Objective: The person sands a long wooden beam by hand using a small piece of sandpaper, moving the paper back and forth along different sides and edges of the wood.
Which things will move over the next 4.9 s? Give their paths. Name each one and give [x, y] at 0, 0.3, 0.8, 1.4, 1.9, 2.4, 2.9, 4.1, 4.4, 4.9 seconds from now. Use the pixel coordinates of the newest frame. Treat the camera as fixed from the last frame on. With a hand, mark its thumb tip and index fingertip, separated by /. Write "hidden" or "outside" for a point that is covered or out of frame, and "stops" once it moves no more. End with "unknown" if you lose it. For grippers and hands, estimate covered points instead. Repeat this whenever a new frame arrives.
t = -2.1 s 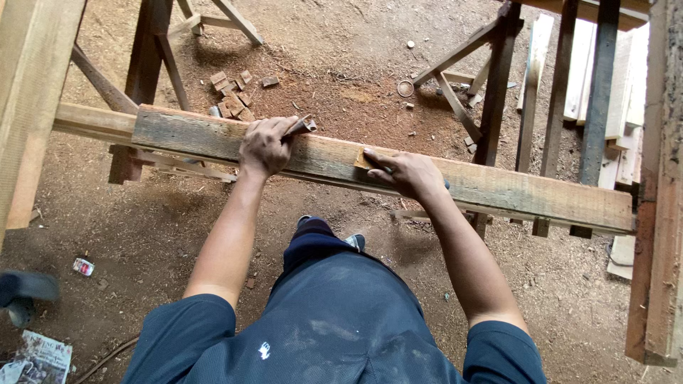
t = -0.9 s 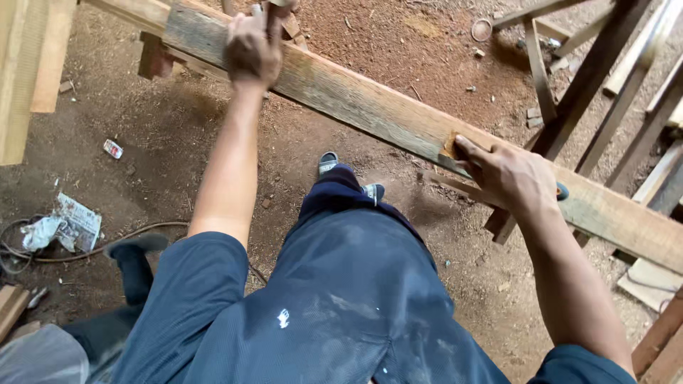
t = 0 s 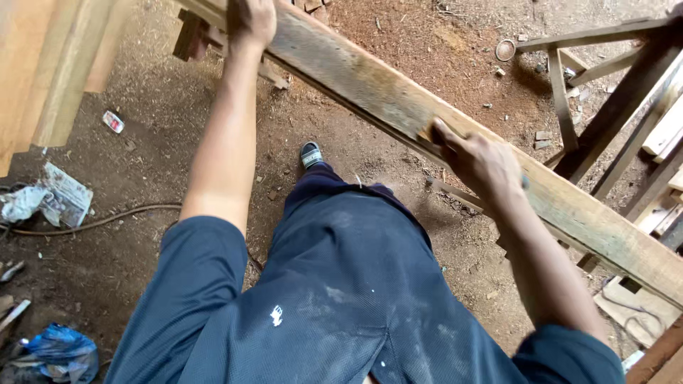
folded brown sandpaper: [317, 8] [301, 6] outside outside outside [376, 177] [409, 166] [441, 149] [443, 137] [449, 125]
rusty scraper with blue and orange handle: [438, 134] [363, 75] [392, 86] [352, 73] [370, 91] [463, 101] [479, 115] [401, 38] [445, 60] [442, 48]
left hand: outside outside/[305, 1] outside/[307, 2] outside/[319, 27] [285, 5]/[311, 16] [364, 163]/[363, 162] [411, 149]/[408, 138] [428, 132]/[423, 132] [426, 120]/[415, 134] [424, 108]/[423, 120]
right hand: [449, 137]/[439, 123] [384, 72]/[363, 52] [405, 97]/[394, 70] [356, 83]/[345, 53] [375, 108]/[374, 89] [473, 116]/[475, 99] [487, 131]/[484, 112] [411, 54]/[401, 27] [453, 71]/[439, 44] [451, 58]/[435, 34]

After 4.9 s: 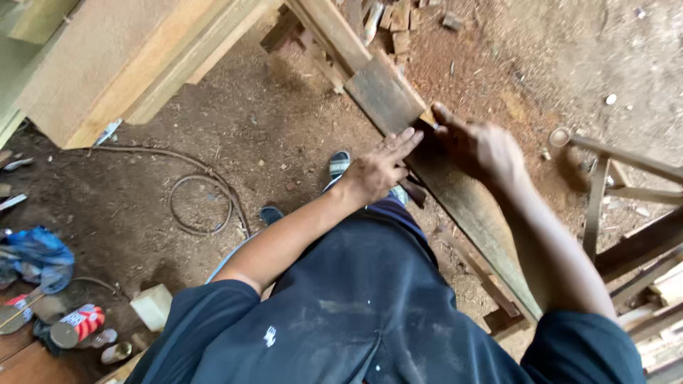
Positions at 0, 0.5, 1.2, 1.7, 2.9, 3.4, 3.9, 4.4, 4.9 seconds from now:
long weathered wooden beam: [482, 224] [482, 224] [482, 224] [482, 224] [456, 216] [458, 239] [449, 273] [450, 261] [480, 258]
folded brown sandpaper: [413, 191] [407, 185] [405, 184] [405, 185] [371, 179] [374, 171] [378, 156] [372, 79] [353, 57]
rusty scraper with blue and orange handle: [433, 119] [430, 124] [407, 96] [412, 96] [480, 187] [495, 243] [466, 263] [480, 252] [499, 235]
left hand: [397, 165]/[393, 175] [398, 178]/[383, 174] [395, 167]/[403, 146] [386, 176]/[379, 174] [367, 162]/[366, 162] [371, 163]/[372, 163] [373, 164]/[364, 153] [360, 71]/[356, 53] [344, 44]/[348, 50]
right hand: [438, 133]/[433, 104] [436, 135]/[433, 106] [412, 113]/[412, 78] [407, 112]/[409, 75] [471, 202]/[496, 205] [477, 262]/[503, 265] [450, 281]/[481, 272] [466, 268]/[481, 253] [490, 246]/[504, 240]

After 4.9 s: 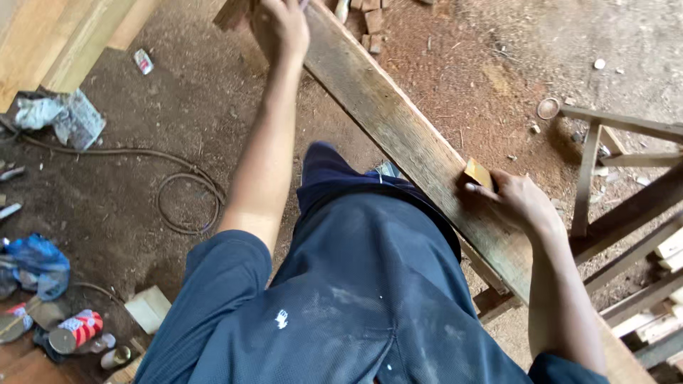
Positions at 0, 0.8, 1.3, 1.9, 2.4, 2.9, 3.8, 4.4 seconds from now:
long weathered wooden beam: [461, 201] [465, 202] [464, 198] [467, 200] [460, 195] [448, 185] [434, 180] [433, 180]
folded brown sandpaper: [300, 4] [315, 18] hidden hidden [323, 23] [320, 18] [302, 10] [299, 11]
rusty scraper with blue and orange handle: [479, 176] [442, 134] [441, 116] [465, 147] [443, 128] [417, 103] [340, 9] [355, 34]
left hand: outside [295, 6]/[298, 11] [298, 8]/[306, 24] [306, 9]/[311, 30] [305, 11]/[305, 17] [303, 12]/[299, 12] [293, 12]/[294, 5] [293, 15]/[289, 11]
right hand: [470, 187]/[486, 182] [448, 145]/[453, 130] [448, 134]/[443, 117] [472, 164]/[467, 145] [453, 139]/[447, 120] [425, 116]/[420, 98] [358, 31]/[349, 19] [366, 47]/[361, 28]

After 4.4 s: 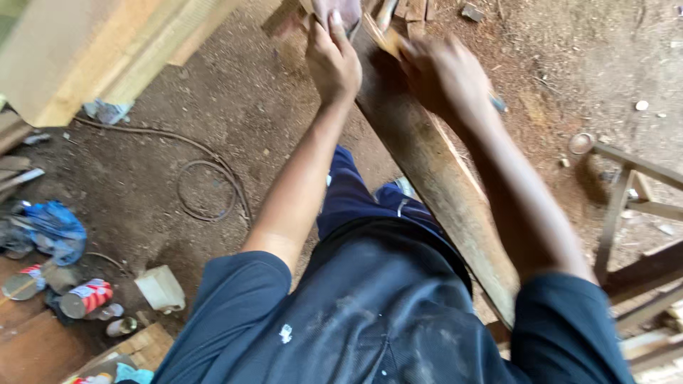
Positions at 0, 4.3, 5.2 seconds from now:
long weathered wooden beam: [454, 203] hidden [495, 224]
folded brown sandpaper: [339, 13] hidden [476, 68]
rusty scraper with blue and orange handle: [393, 44] [608, 309] [535, 326]
right hand: [402, 58]/[401, 37] [611, 307]/[621, 306] [530, 361]/[534, 348]

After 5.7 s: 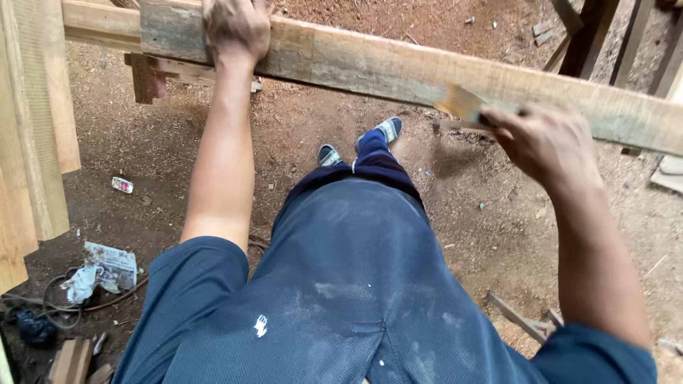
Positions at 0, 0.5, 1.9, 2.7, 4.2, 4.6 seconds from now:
folded brown sandpaper: hidden hidden [258, 4] outside outside outside
rusty scraper with blue and orange handle: [466, 106] [423, 68] [353, 74] [314, 52] [403, 110] [521, 150]
right hand: [490, 128]/[480, 110] [428, 96]/[421, 67] [344, 91]/[362, 59] [310, 74]/[326, 37] [415, 121]/[407, 152] [513, 145]/[501, 160]

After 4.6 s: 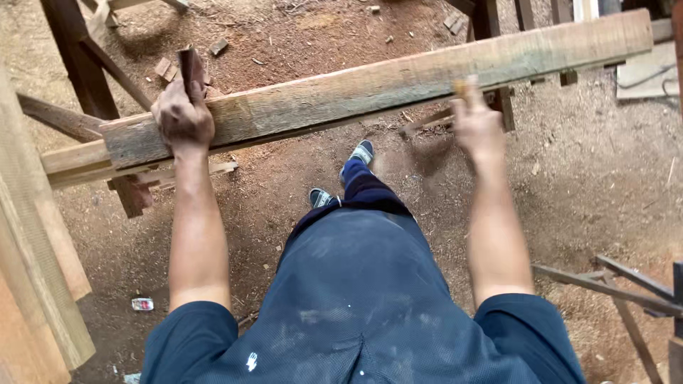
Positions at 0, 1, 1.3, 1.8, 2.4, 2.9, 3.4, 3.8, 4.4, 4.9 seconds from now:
long weathered wooden beam: [379, 85] [359, 101] [327, 116] [318, 124] [326, 126] [329, 132] [335, 133] [334, 133] [339, 133] [343, 132]
folded brown sandpaper: [191, 73] [331, 56] [327, 53] [332, 54] [332, 56] [330, 59] [329, 60] [324, 68] stops
rusty scraper with blue and orange handle: [464, 91] [510, 69] [554, 36] [506, 79] [541, 60] [494, 82] [493, 86] [478, 84] [493, 75] [473, 77]
left hand: [192, 76]/[193, 78] [333, 65]/[330, 66] [330, 65]/[323, 58] [334, 61]/[327, 68] [329, 66]/[324, 72] [330, 69]/[326, 79] [328, 72]/[323, 81] [324, 73]/[320, 82] stops
right hand: [453, 89]/[455, 108] [511, 87]/[514, 48] [554, 53]/[552, 38] [512, 87]/[546, 78] [523, 72]/[561, 67] [498, 86]/[520, 83] [487, 92]/[525, 90] [471, 87]/[520, 86] [477, 70]/[525, 78] [466, 69]/[514, 81]

